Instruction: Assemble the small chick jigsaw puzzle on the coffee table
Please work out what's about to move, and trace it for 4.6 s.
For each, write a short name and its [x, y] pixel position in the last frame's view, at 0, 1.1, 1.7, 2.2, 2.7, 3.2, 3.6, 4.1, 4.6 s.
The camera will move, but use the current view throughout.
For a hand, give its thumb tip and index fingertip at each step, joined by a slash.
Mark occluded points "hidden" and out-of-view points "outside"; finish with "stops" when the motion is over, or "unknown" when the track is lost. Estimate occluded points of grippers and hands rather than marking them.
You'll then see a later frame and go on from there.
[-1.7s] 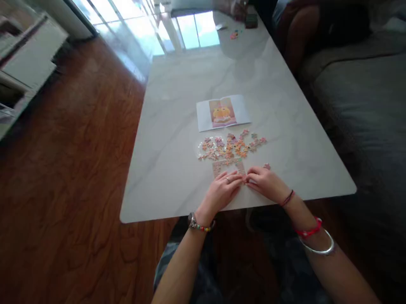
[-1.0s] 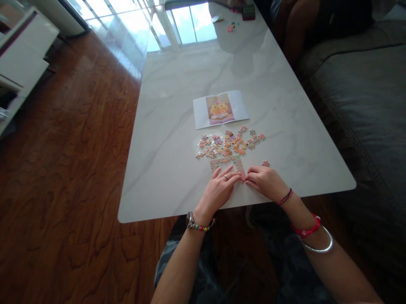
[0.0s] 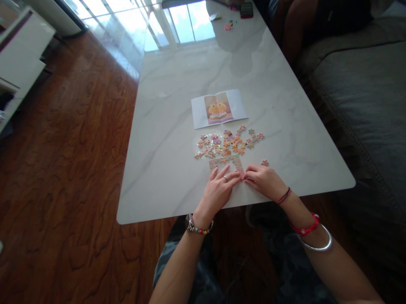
reddish-pink jigsaw piece: [243, 178] [241, 177] [241, 177] [242, 178] [243, 177] [243, 177] [242, 177] [247, 172] [248, 169]
left hand: [231, 185]/[244, 178] [228, 183]/[239, 174] [227, 184]/[239, 174] [227, 184]/[239, 174] [227, 182]/[238, 169] [231, 184]/[244, 175] [231, 184]/[241, 174] [227, 175]/[238, 166] [210, 146]/[203, 130]
right hand: [245, 179]/[246, 180] [245, 179]/[242, 181] [245, 180]/[243, 181] [247, 180]/[244, 179] [246, 179]/[245, 179] [246, 178]/[244, 178] [245, 180]/[243, 181] [252, 169]/[248, 168] [226, 134]/[229, 132]

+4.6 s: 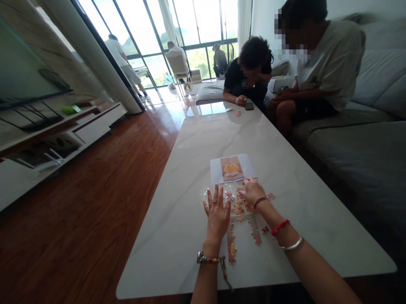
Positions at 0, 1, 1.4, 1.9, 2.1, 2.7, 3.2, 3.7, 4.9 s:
pink and yellow jigsaw piece: hidden [238, 191] [235, 189] [260, 240] [259, 242] [260, 244] [261, 243] [262, 242] [261, 245]
left hand: [227, 203]/[222, 188] [229, 207]/[227, 194] [226, 209]/[224, 197] [252, 244]/[258, 236] [255, 246]/[260, 240] [256, 246]/[260, 241] [257, 242]/[259, 242] [259, 242]/[260, 242] [246, 243]/[246, 218]
right hand: [240, 191]/[243, 189] [239, 195]/[240, 194] [236, 193]/[233, 193] [266, 247]/[259, 237] [264, 246]/[262, 243] [265, 245]/[266, 247] [265, 245]/[265, 249] [266, 243]/[266, 246] [264, 245]/[253, 225]

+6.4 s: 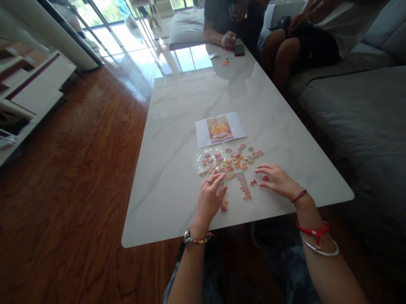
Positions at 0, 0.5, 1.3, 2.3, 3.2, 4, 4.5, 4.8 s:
pink jigsaw piece: [266, 178] [266, 178] [265, 180] [256, 186] [247, 192] [252, 199] stops
left hand: [226, 189]/[228, 174] [247, 196]/[253, 194] [224, 182]/[224, 175] [230, 189]/[235, 184] [250, 193]/[244, 193] [224, 187]/[225, 186] [245, 199]/[251, 194] [244, 199]/[250, 194]
right hand: [260, 183]/[255, 174] [262, 182]/[258, 173] [267, 180]/[265, 180] [256, 186]/[257, 187] [249, 195]/[247, 188] [255, 202]/[251, 200] [251, 203]/[251, 204] [250, 202]/[251, 204]

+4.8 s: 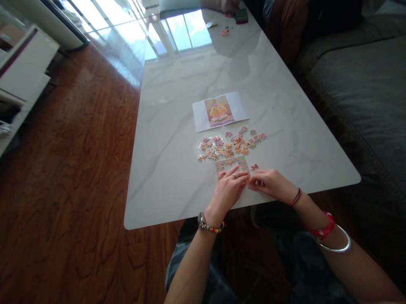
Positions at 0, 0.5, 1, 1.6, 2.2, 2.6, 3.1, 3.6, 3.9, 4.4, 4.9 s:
reddish-pink jigsaw piece: [254, 166] [254, 166] [254, 166] [249, 172] [241, 184] [238, 187] [246, 183] [243, 183] [241, 185] [238, 190] [234, 186]
left hand: [244, 184]/[251, 178] [245, 184]/[250, 181] [248, 185]/[251, 180] [212, 173]/[216, 168] [221, 180]/[225, 176] [222, 180]/[224, 176] [223, 181]/[226, 177] [244, 191]/[245, 184] [242, 185]/[240, 181] [241, 190]/[238, 184] [236, 187]/[232, 179]
right hand: [251, 187]/[251, 189] [251, 187]/[249, 189] [258, 170]/[253, 165] [254, 174]/[252, 174] [246, 185]/[246, 186] [243, 188]/[242, 189] [249, 187]/[250, 187] [248, 187]/[247, 187] [244, 188]/[248, 188] [251, 178]/[246, 173] [237, 190]/[234, 186]

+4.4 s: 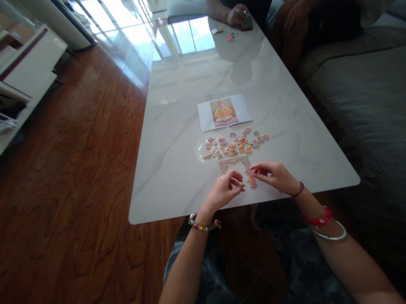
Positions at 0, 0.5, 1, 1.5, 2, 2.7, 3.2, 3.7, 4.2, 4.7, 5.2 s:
reddish-pink jigsaw piece: [242, 187] [238, 183] [240, 190] [244, 185] [234, 193] [231, 196] [262, 161] stops
pink and orange jigsaw piece: hidden hidden hidden hidden hidden hidden hidden hidden [241, 141] [242, 187] [234, 190]
left hand: [245, 188]/[242, 182] [240, 184]/[236, 177] [226, 178]/[224, 175] [225, 174]/[224, 172] [225, 172]/[224, 171] [224, 172]/[224, 171] [224, 161]/[221, 153] [215, 151]/[206, 138] [212, 150]/[204, 139] [218, 174]/[223, 167] [215, 174]/[220, 168]
right hand: [254, 176]/[250, 172] [241, 187]/[237, 184] [242, 191]/[240, 191] [246, 185]/[243, 184] [238, 193]/[238, 193] [233, 197]/[233, 197] [264, 160]/[265, 163] [256, 134]/[253, 133] [244, 141]/[242, 142] [249, 188]/[243, 189] [238, 193]/[234, 194]

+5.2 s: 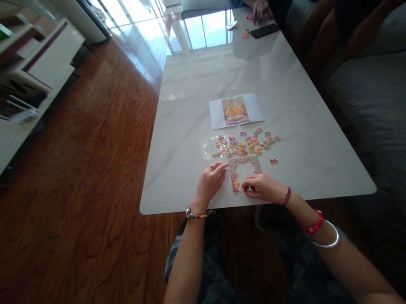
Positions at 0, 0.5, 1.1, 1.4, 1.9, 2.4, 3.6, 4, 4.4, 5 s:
reddish-pink jigsaw piece: [273, 160] [273, 160] [273, 160] [273, 160] [273, 160] [273, 160] [273, 160] [273, 160] [272, 161] [261, 162]
pink and orange jigsaw piece: [242, 189] [241, 187] [240, 182] [241, 183] [239, 196] stops
left hand: [224, 172]/[230, 166] [225, 173]/[231, 167] [230, 168]/[235, 163] [228, 169]/[233, 164] [225, 178]/[229, 173] [233, 191]/[237, 185] [235, 191]/[238, 189] [234, 187]/[237, 183] [226, 174]/[230, 170] [225, 173]/[229, 171]
right hand: [246, 192]/[242, 193] [246, 189]/[241, 189] [247, 186]/[240, 185] [243, 182]/[244, 181] [240, 196]/[239, 194] [239, 194]/[238, 196] [240, 192]/[240, 194] [260, 160]/[262, 159] [275, 160]/[274, 153] [264, 161]/[263, 160]

